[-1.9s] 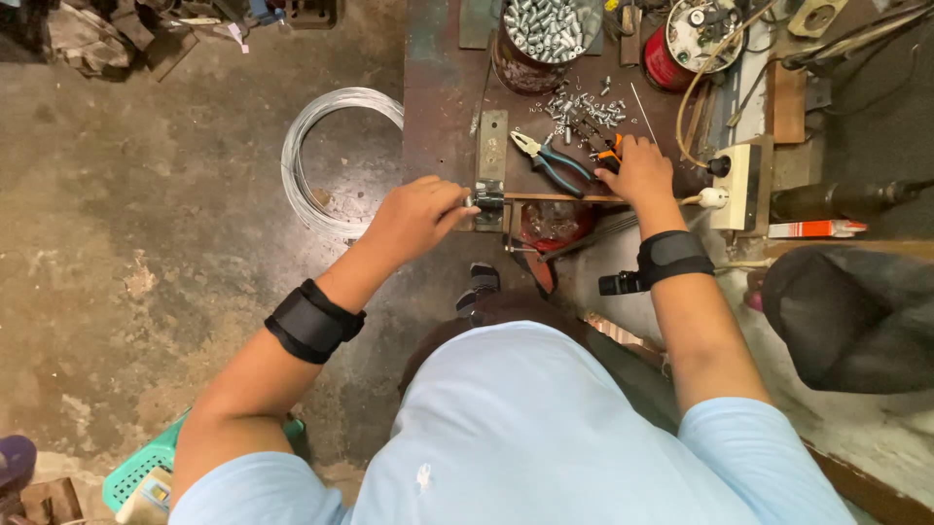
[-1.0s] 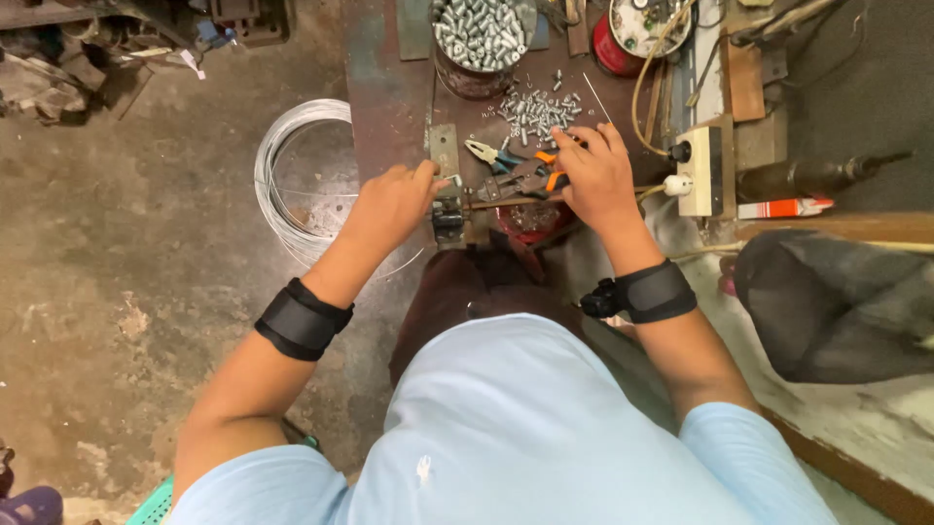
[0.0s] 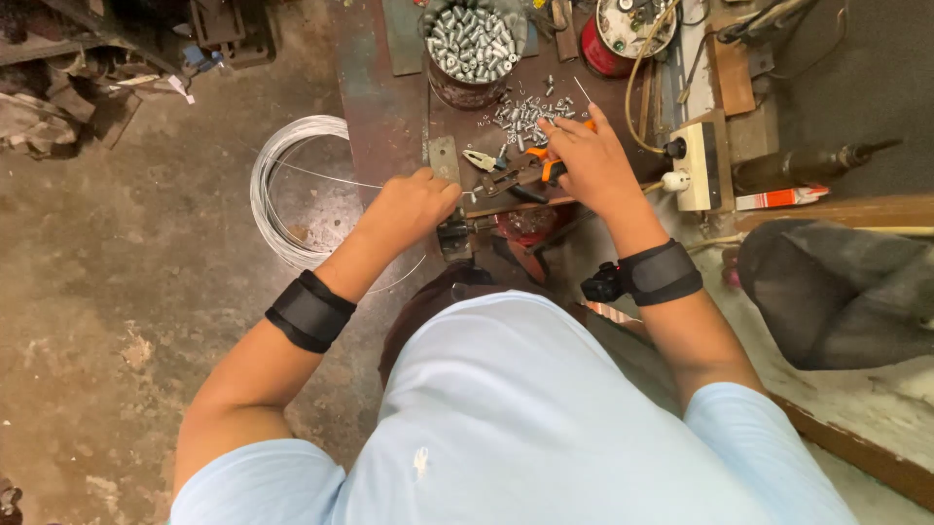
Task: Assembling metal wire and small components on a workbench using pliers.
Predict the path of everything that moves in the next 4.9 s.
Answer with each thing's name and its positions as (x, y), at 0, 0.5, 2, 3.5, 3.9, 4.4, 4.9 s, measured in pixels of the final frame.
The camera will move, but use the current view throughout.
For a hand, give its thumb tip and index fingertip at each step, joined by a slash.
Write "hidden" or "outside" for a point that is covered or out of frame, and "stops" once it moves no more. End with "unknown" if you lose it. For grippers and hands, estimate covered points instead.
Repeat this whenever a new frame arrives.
strand of silver wire: (358, 184) (359, 189) (342, 188) (364, 164) (375, 158) (381, 147) (394, 125)
small coiled wire spring: (471, 197) (473, 200) (463, 170) (471, 210) (477, 204) (485, 192) (490, 168)
left hand: (449, 204)/(441, 205) (450, 204)/(439, 206) (445, 173)/(443, 165) (437, 204)/(457, 197) (451, 203)/(457, 201) (462, 196)/(467, 193) (467, 170)/(473, 166)
right hand: (565, 175)/(540, 123) (568, 172)/(557, 154) (540, 168)/(525, 166) (557, 167)/(532, 155) (553, 164)/(533, 153) (565, 165)/(552, 143) (563, 163)/(564, 150)

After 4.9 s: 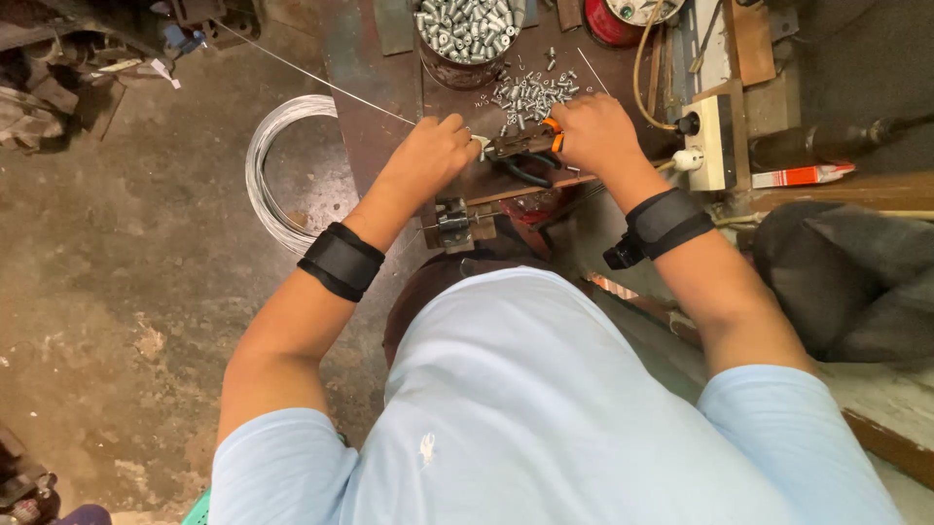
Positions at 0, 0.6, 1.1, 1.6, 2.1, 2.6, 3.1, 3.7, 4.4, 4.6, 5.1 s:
orange-handled cutting pliers: (540, 139) (535, 140) (554, 120) (542, 121) (539, 142) stops
strand of silver wire: (379, 109) (373, 110) (331, 147) (327, 157) (331, 154) (314, 170) (298, 174) (322, 168) stops
small coiled wire spring: (483, 153) (480, 149) (508, 188) (508, 188) (508, 188) (504, 173) (501, 157) (451, 156) (424, 157) (423, 152) (417, 144)
left hand: (460, 154)/(466, 150) (459, 153)/(460, 154) (425, 133)/(432, 118) (422, 153)/(418, 146) (432, 156)/(423, 152) (419, 175)/(414, 168) (408, 178)/(399, 170) (449, 176)/(439, 161) (432, 168)/(421, 156) (429, 163)/(420, 150) (422, 154)/(413, 135)
right hand: (565, 139)/(565, 125) (565, 141)/(564, 128) (565, 140)/(581, 111) (533, 141)/(574, 119) (520, 184)/(521, 175) (522, 199)/(523, 195) (511, 157)/(510, 133) (470, 150)/(468, 142) (491, 164)/(500, 148) (509, 198)/(517, 168) (516, 178)/(531, 153)

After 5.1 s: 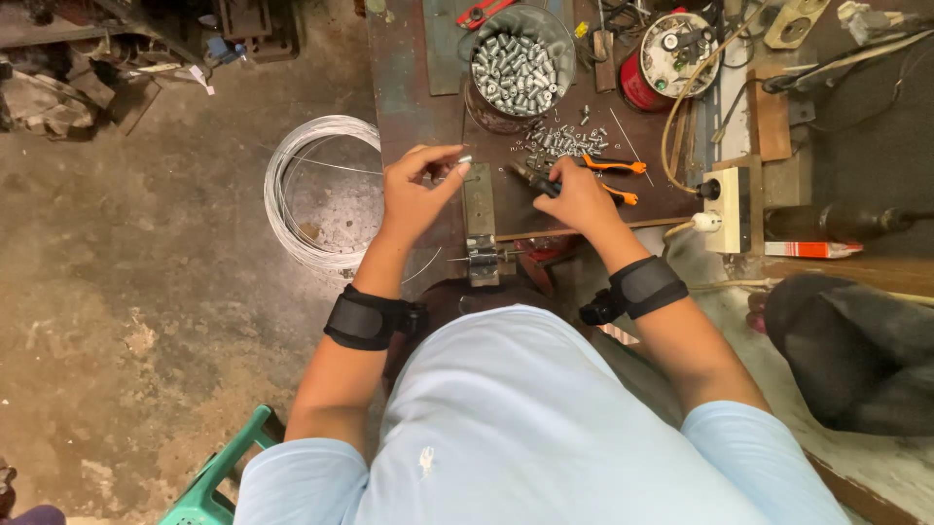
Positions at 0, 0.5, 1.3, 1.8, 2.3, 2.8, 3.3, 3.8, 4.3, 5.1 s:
blue-handled combination pliers: (543, 184) (550, 177) (537, 179) (534, 189) (520, 202) (521, 208) (517, 203) (520, 202) (515, 206) (518, 209)
strand of silver wire: (362, 171) (365, 168) (370, 166) (375, 159) (370, 161) (373, 158) (374, 157) (378, 158) (380, 158) (390, 160)
small coiled wire spring: (466, 159) (468, 145) (476, 146) (480, 165) (475, 176) (474, 180) (473, 179) (470, 173) (471, 180) (484, 178)
left hand: (464, 170)/(459, 150) (463, 148)/(463, 141) (474, 154)/(473, 131) (479, 170)/(480, 156) (472, 179)/(472, 165) (471, 187)/(471, 171) (472, 184)/(472, 172) (464, 178)/(467, 163) (470, 184)/(469, 169) (473, 180)/(482, 163)
right hand: (541, 206)/(557, 184) (554, 174)/(557, 182) (548, 182)/(547, 183) (546, 191)/(544, 189) (530, 202)/(530, 206) (526, 212)/(526, 213) (518, 227)/(519, 217) (525, 224)/(517, 208) (518, 229)/(517, 221) (526, 222)/(519, 217)

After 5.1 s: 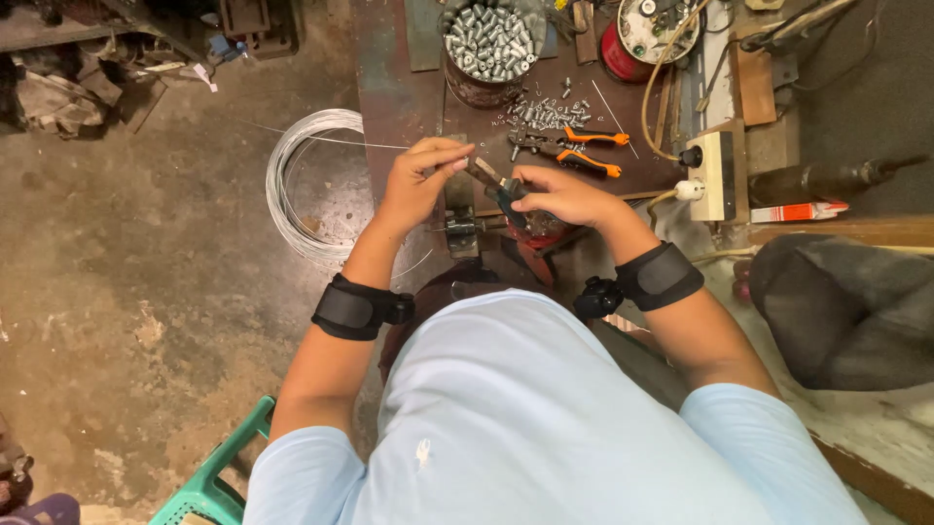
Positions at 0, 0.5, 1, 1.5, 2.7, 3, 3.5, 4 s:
blue-handled combination pliers: (506, 193) (508, 193) (508, 174) (505, 164) (510, 183) (506, 184) (532, 177) (525, 176)
strand of silver wire: (376, 146) (382, 139) (377, 138) (367, 142) (359, 148) (358, 138) (334, 122) (334, 122)
small coiled wire spring: (468, 160) (472, 171) (469, 158) (467, 161) hidden hidden (454, 84) hidden
left hand: (460, 164)/(468, 147) (474, 184)/(476, 136) (472, 177)/(464, 158) (474, 178)/(464, 151) (481, 195)/(481, 163) (473, 182)/(475, 163) (447, 85)/(454, 63) (517, 25)/(510, 1)
right hand: (515, 205)/(508, 200) (517, 209)/(515, 207) (510, 198)/(518, 175) (514, 185)/(503, 133) (517, 200)/(507, 164) (514, 208)/(499, 183) (529, 194)/(538, 177) (524, 192)/(536, 173)

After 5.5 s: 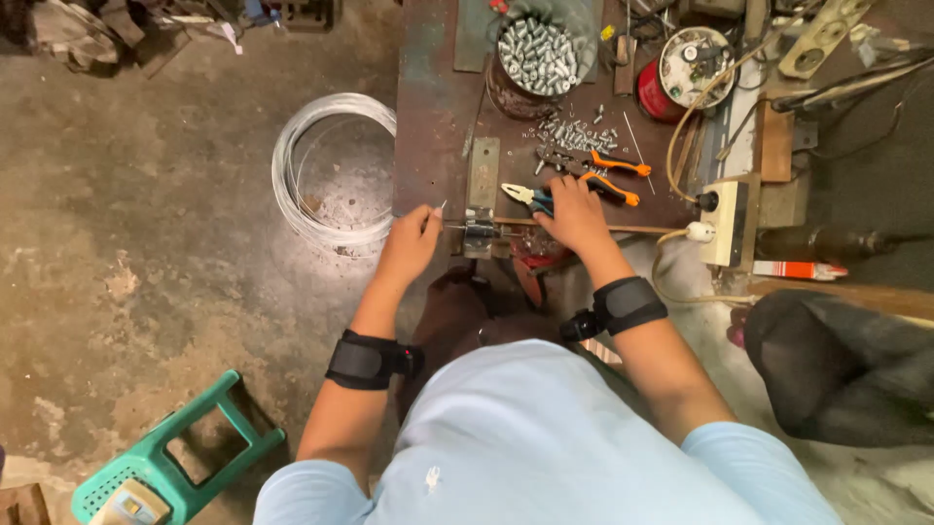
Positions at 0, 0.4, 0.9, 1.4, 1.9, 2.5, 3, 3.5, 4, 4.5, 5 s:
strand of silver wire: (441, 209) (385, 300) hidden hidden hidden hidden hidden hidden hidden hidden hidden
metal winding crank: (502, 233) (500, 223) (490, 210) (492, 192) (484, 202) (482, 229) (477, 253) (480, 254) (484, 228) (485, 214) (479, 258)
left hand: (438, 211)/(435, 226) (453, 223)/(450, 241) (444, 220)/(453, 228) (445, 213)/(455, 224) (446, 211)/(452, 224) (446, 216)/(459, 218) (447, 212)/(454, 227) (450, 216)/(447, 228) (450, 215)/(453, 215) stops
right hand: (535, 219)/(549, 192) (512, 224)/(515, 211) (500, 197)/(503, 196) (508, 168)/(506, 165) (498, 177)/(501, 174) (497, 240)/(496, 222) (487, 281)/(498, 276) (501, 262)/(511, 264) (503, 205)/(510, 200) (508, 224)/(500, 183) (499, 292)/(495, 275)

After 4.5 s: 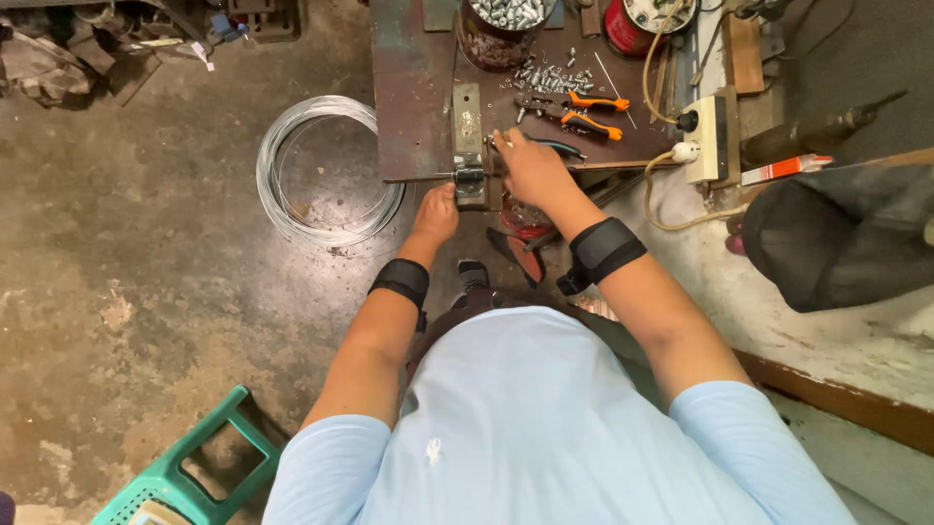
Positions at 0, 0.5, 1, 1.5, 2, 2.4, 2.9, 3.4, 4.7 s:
blue-handled combination pliers: (543, 147) (543, 147) (543, 147) (543, 147) (543, 147) (543, 147) (543, 147) (543, 147) (502, 151)
metal winding crank: (489, 156) (489, 196) (490, 152) (492, 195) (492, 152) (493, 198) (490, 154) (491, 197) (478, 202)
left hand: (450, 185)/(451, 184) (449, 184)/(451, 186) (448, 183)/(451, 191) (449, 182)/(453, 196) (447, 185)/(452, 187) (449, 183)/(451, 190) (448, 189)/(452, 199) stops
right hand: (511, 170)/(498, 130) (513, 232)/(507, 219) (508, 137)/(501, 125) (504, 224)/(500, 204) (509, 138)/(501, 125) (511, 230)/(507, 211) (500, 135)/(505, 132) (516, 226)/(507, 216) (502, 168)/(494, 154)

